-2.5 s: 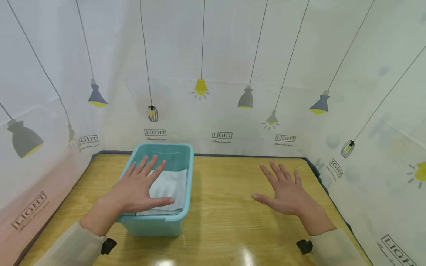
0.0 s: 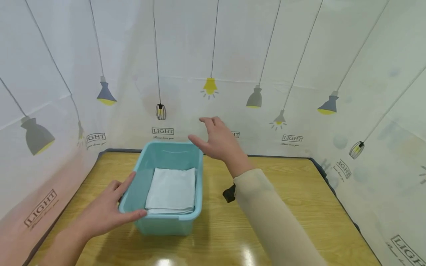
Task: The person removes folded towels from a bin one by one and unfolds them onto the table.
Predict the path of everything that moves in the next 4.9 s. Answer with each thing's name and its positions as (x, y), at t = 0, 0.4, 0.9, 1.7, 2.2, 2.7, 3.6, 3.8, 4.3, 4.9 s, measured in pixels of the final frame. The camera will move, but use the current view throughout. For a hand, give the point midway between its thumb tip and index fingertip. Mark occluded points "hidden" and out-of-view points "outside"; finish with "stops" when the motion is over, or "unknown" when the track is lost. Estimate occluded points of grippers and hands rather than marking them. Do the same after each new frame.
white towel: (172, 191) (172, 191) (172, 191) (172, 191) (172, 191) (169, 195) (168, 187) (169, 179) (169, 165) (180, 144)
right hand: (197, 128) (173, 120) (159, 132) (162, 164) (165, 171) (169, 174) (164, 161) (162, 156) (162, 143) (175, 123)

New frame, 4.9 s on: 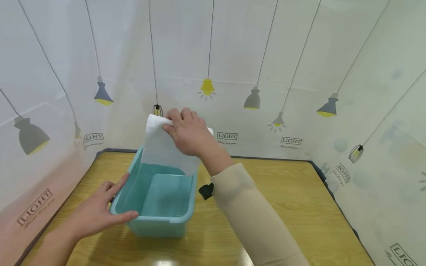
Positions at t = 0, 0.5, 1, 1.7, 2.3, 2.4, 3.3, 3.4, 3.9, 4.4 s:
white towel: (172, 146) (205, 148) (234, 164) (253, 188) (260, 217) (262, 222) (248, 225) (245, 222) stops
left hand: (138, 188) (138, 189) (140, 188) (200, 196) (235, 235) (232, 235) (224, 228) stops
right hand: (169, 124) (197, 123) (224, 139) (243, 166) (248, 195) (250, 200) (237, 194) (235, 192) (233, 194) (249, 202)

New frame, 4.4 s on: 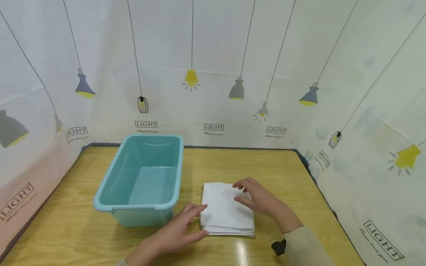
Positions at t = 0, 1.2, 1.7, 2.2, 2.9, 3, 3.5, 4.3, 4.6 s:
white towel: (228, 209) (225, 207) (227, 209) (227, 206) (226, 200) (226, 198) (226, 194) stops
left hand: (209, 213) (207, 215) (208, 230) (211, 217) (212, 217) (212, 217) (212, 217) (213, 220) (214, 223)
right hand: (234, 190) (245, 208) (242, 192) (240, 180) (235, 166) (235, 164) (234, 158) (222, 168) (221, 171)

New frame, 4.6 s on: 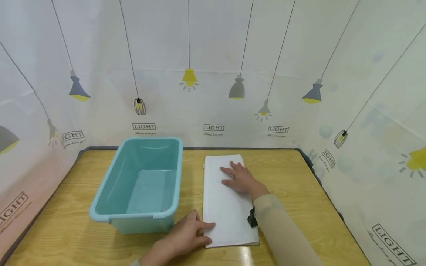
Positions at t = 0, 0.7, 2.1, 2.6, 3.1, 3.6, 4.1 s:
white towel: (228, 199) (228, 200) (228, 200) (228, 199) (228, 199) (232, 200) (238, 198)
left hand: (215, 228) (214, 228) (204, 229) (206, 228) (215, 221) stops
right hand: (222, 172) (224, 171) (211, 235) (215, 218) (239, 198) (261, 195) (277, 195)

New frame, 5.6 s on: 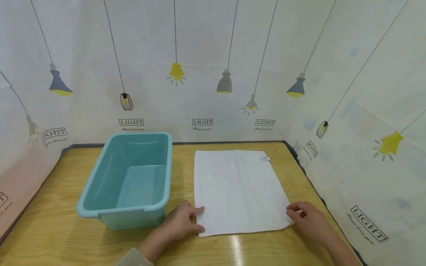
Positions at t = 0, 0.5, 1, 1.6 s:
right hand: (284, 208) (279, 214) (254, 168) (238, 165)

